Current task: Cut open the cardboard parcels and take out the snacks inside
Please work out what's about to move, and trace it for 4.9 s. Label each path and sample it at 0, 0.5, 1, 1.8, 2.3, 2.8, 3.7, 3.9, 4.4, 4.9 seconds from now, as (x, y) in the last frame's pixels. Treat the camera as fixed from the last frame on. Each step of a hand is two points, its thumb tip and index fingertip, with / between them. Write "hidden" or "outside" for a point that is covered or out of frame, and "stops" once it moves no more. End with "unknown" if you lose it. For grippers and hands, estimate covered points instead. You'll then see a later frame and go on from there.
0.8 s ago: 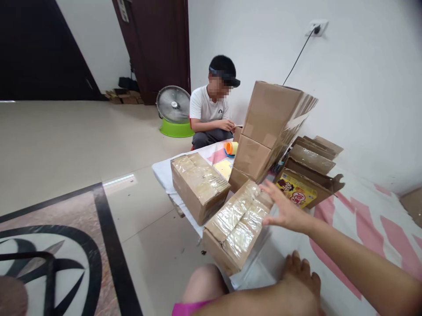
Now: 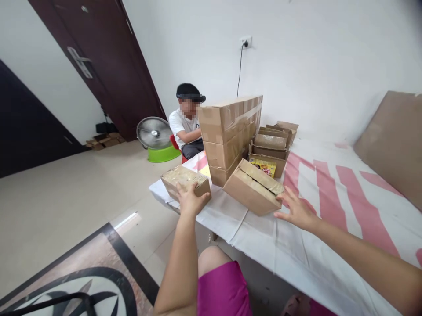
taped cardboard parcel: (256, 188) (290, 217) (314, 227) (318, 226) (315, 227) (320, 228) stops
taped cardboard parcel: (185, 185) (213, 212) (224, 204) stops
green utility knife: hidden hidden outside (377, 219) (332, 209) (381, 228) (394, 266) stops
left hand: (207, 192)/(196, 183) (199, 228)/(203, 223) (255, 226)/(263, 221) (295, 214)/(287, 193) (299, 232)/(288, 189) (301, 231)/(289, 189) (288, 205)/(281, 203) (285, 202)/(284, 203) (294, 213)/(292, 205) (296, 214)/(298, 206)
right hand: (275, 212)/(276, 200) (321, 231)/(321, 220) (377, 259)/(362, 237) (388, 231)/(372, 213) (346, 223)/(314, 212) (411, 245)/(381, 228) (379, 223)/(369, 219) (333, 206)/(323, 201) (323, 205)/(323, 210) (339, 203)/(335, 207)

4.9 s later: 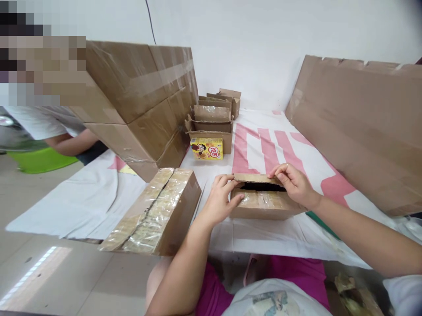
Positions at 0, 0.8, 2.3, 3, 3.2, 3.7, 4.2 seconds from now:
left hand: (243, 194)/(244, 184) (251, 211)/(246, 183) stops
right hand: (277, 172)/(275, 176) (295, 196)/(296, 189) (297, 189)/(295, 179) (286, 207)/(276, 205) (287, 205)/(275, 210) (285, 198)/(278, 202) (286, 175)/(287, 173)

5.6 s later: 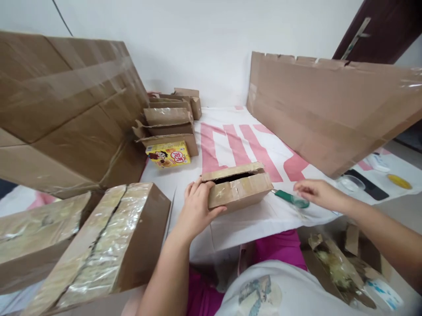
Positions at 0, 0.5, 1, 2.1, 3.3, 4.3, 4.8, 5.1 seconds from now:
taped cardboard parcel: (237, 187) (248, 193) (235, 192) (221, 206) (228, 174) (234, 205) (238, 194) (243, 190)
red snack bag: hidden (238, 189) (238, 189) (238, 189) hidden (229, 190) (233, 178) (246, 173)
left hand: (222, 205)/(217, 187) (222, 206)/(225, 211) (228, 212)/(228, 192) (248, 214)/(252, 202) (216, 203)/(216, 184) (225, 220)/(231, 199) (214, 208)/(222, 189) (206, 205)/(209, 181)
right hand: (297, 192)/(296, 191) (299, 214)/(295, 213) (295, 212)/(291, 207) (295, 221)/(287, 215) (295, 224)/(285, 219) (241, 191)/(231, 179) (242, 171)/(245, 174) unknown

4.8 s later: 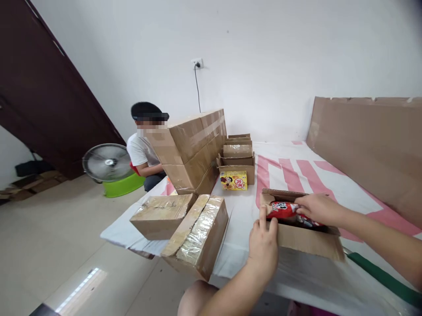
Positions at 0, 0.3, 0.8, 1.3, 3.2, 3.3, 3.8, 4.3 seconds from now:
taped cardboard parcel: (300, 225) (305, 223) (252, 190) stops
red snack bag: (289, 213) (305, 212) (332, 210) (298, 251) (249, 203) (249, 205) (247, 207) (243, 207)
left hand: (267, 237)/(276, 221) (259, 231)/(265, 209) (240, 208)/(230, 190) (268, 227)/(273, 219) (251, 222)/(244, 212) (250, 221)/(243, 212) (248, 220)/(243, 210) (249, 216)/(232, 209)

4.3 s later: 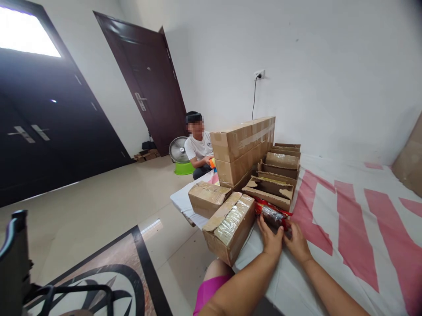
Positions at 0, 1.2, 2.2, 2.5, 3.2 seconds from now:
taped cardboard parcel: (269, 193) (269, 193) (276, 187) (274, 186) (268, 183)
red snack bag: (274, 217) (268, 205) (265, 201) (265, 200) (259, 196)
left hand: (278, 228)/(262, 214) (273, 216)/(259, 203) (277, 217)/(263, 204) (276, 214)/(264, 202) (279, 218)/(269, 205)
right hand: (282, 228)/(284, 221) (296, 211)/(298, 207) (280, 171)/(291, 176) unknown

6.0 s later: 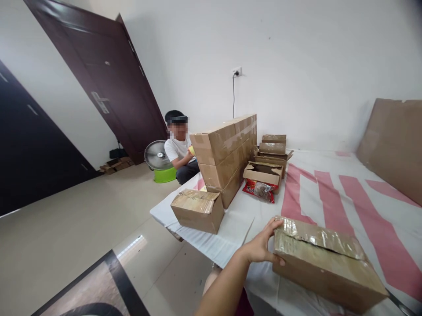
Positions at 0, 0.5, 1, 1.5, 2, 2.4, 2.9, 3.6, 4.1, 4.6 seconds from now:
green utility knife: hidden hidden outside outside (349, 234) (309, 226) (369, 253) (361, 255) (421, 281) (366, 247)
left hand: (288, 275)/(283, 221) (286, 266)/(289, 214) (282, 259)/(285, 211) (284, 256)/(283, 211) (284, 254)/(286, 225) (283, 253)/(286, 224) (284, 253)/(285, 223) (285, 252)/(286, 224) (285, 253)/(286, 225) (285, 248)/(292, 229)

